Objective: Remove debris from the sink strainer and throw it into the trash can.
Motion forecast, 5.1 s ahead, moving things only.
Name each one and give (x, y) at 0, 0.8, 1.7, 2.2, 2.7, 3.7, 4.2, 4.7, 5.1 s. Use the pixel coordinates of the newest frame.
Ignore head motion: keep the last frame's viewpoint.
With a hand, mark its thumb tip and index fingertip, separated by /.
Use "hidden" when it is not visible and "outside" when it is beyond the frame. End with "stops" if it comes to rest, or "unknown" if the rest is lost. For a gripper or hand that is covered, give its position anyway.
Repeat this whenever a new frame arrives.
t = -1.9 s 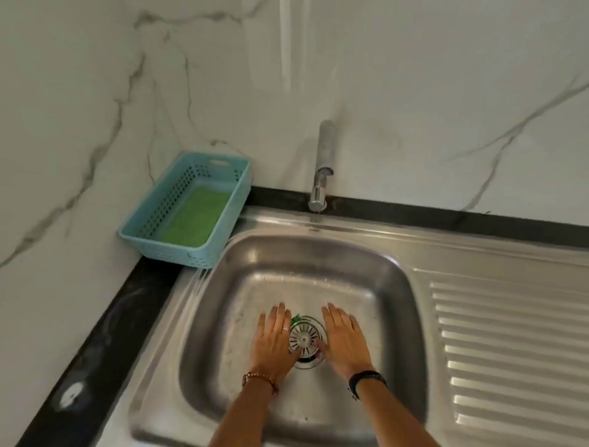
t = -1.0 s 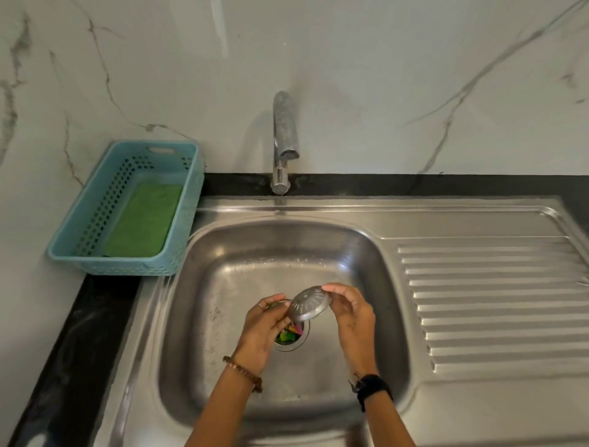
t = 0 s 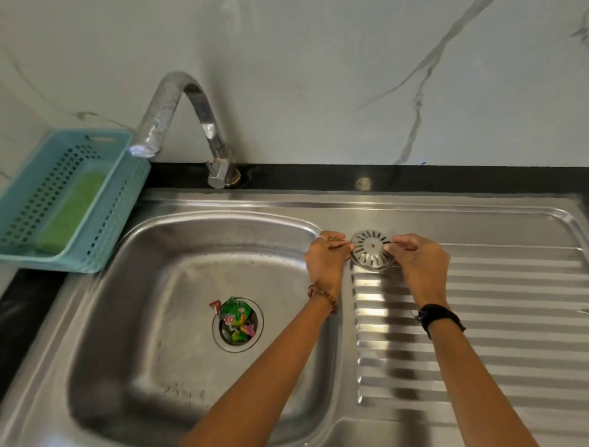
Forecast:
large green and pink wrapper: (233, 313) (232, 317) outside outside outside stops
green and yellow wrapper scrap: hidden hidden (234, 340) (234, 340) (234, 340) (234, 340) (241, 331) outside outside
pink and orange wrapper scrap: hidden hidden (242, 334) (242, 334) (242, 334) (242, 334) (247, 324) outside outside
left hand: (351, 245)/(345, 240) (224, 302)/(215, 309) outside outside outside (195, 333)/(200, 335) (228, 325)/(228, 323) outside outside
right hand: (387, 244)/(393, 236) (240, 314)/(237, 322) outside outside outside (245, 332)/(242, 337) (243, 320)/(255, 321) outside outside

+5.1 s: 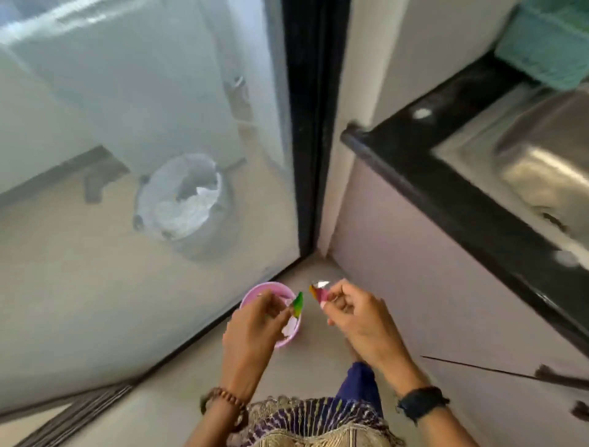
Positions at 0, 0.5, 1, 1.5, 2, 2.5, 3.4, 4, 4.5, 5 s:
green and yellow wrapper scrap: (297, 304) (267, 318) hidden hidden hidden hidden hidden hidden hidden hidden
pink and orange wrapper scrap: (319, 292) (271, 315) hidden hidden hidden hidden hidden hidden hidden hidden
small green wrapper scrap: hidden hidden hidden outside (545, 231) outside (270, 320) hidden hidden hidden
left hand: (292, 309)/(287, 316) (260, 323)/(264, 318) (309, 267)/(308, 282) outside (544, 222)/(540, 221) (583, 197)/outside (263, 321)/(264, 322) (265, 310)/(271, 310) (495, 195)/(509, 219) outside
right hand: (318, 303)/(324, 307) (280, 313)/(277, 313) (315, 269)/(310, 275) outside (563, 228)/(555, 228) outside (275, 316)/(272, 313) (273, 305)/(268, 311) (551, 203)/(557, 202) outside

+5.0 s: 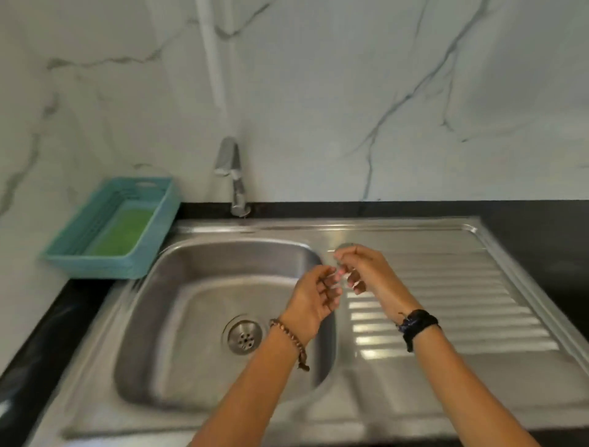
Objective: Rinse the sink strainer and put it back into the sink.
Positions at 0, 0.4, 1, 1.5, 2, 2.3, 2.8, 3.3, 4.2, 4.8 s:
round steel sink strainer: (346, 260) (351, 253) (251, 248) (238, 254) (239, 253) (239, 255) (233, 262) (241, 258) (237, 256) (244, 328)
left hand: (329, 268)/(340, 271) (334, 256)/(335, 255) (241, 248)/(241, 242) (224, 259)/(228, 253) (222, 253)/(224, 245) (222, 265)/(226, 257) (221, 260)/(216, 254) (225, 262)/(227, 259) (237, 196)/(243, 188) (233, 341)/(232, 313)
right hand: (338, 255)/(332, 257) (362, 247)/(364, 245) (247, 198)/(246, 196) (247, 223)/(249, 231) (253, 247)/(245, 254) (246, 246)/(245, 236) (244, 260)/(242, 258) (253, 253)/(253, 248) (247, 252)/(247, 250) (262, 321)/(262, 315)

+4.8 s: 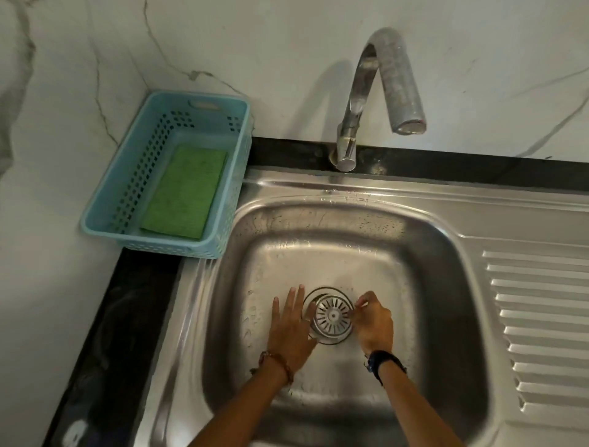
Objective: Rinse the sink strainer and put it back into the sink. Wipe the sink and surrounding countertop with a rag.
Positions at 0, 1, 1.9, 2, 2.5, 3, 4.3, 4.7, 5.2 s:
green cleaning rag: (185, 191) (185, 191) (124, 160) (100, 149) (347, 265) (384, 292) (258, 207) (259, 229) (324, 201)
teal plastic basket: (171, 174) (171, 174) (171, 174) (171, 174) (171, 174) (171, 174) (185, 160) (186, 170) (181, 171)
left hand: (321, 332)/(316, 295) (252, 261)/(256, 221) (66, 128)/(101, 125) (35, 111)/(98, 108) (233, 261)/(277, 252) (252, 238)/(204, 184) (196, 197)/(199, 196) (213, 211)/(206, 205) (216, 227)/(206, 217)
right hand: (356, 313)/(357, 307) (274, 250)/(267, 232) (91, 135)/(80, 58) (52, 158)/(36, 73) (457, 237)/(446, 227) (370, 267)/(380, 281) (219, 210)/(224, 178) (236, 211)/(226, 181) (334, 222)/(331, 184)

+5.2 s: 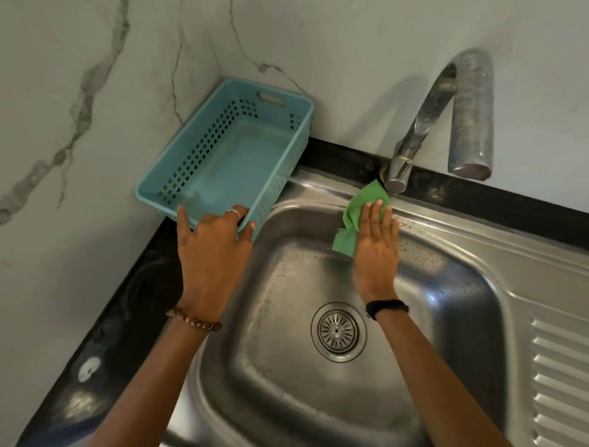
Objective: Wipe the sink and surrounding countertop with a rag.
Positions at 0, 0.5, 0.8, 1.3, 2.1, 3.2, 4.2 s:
green cleaning rag: (363, 218) (371, 225) (409, 235) (377, 230) outside (442, 241) (485, 283)
left hand: (248, 220)/(241, 208) (342, 225)/(361, 200) (320, 232)/(305, 179) (305, 240)/(299, 183) (383, 275)/(381, 215) (395, 216)/(402, 211) (400, 222)/(406, 211)
right hand: (367, 241)/(374, 202) (372, 232)/(385, 194) (408, 237)/(419, 200) (363, 243)/(359, 209) outside/(553, 337) (427, 259)/(419, 217) (519, 273)/(503, 252)

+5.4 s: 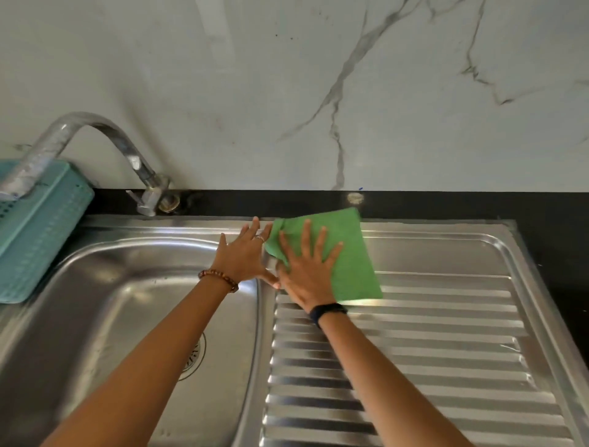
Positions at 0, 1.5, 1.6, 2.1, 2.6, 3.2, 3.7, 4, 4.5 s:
green cleaning rag: (327, 255) (373, 261) (354, 256) (488, 260) (474, 251) (487, 243) (490, 246) (535, 353) (525, 327)
left hand: (280, 279)/(270, 220) (322, 312)/(306, 239) (322, 313)/(306, 241) (425, 331)/(383, 252) (460, 338)/(408, 256) (475, 347)/(445, 263) (473, 346)/(442, 263) (466, 342)/(438, 262) (444, 340)/(398, 269)
right hand: (275, 259)/(284, 228) (331, 259)/(336, 234) (313, 262)/(313, 235) (457, 258)/(463, 232) (457, 262)/(455, 234) (469, 253)/(482, 225) (473, 256)/(482, 227) (526, 364)/(512, 330) (516, 338)/(508, 301)

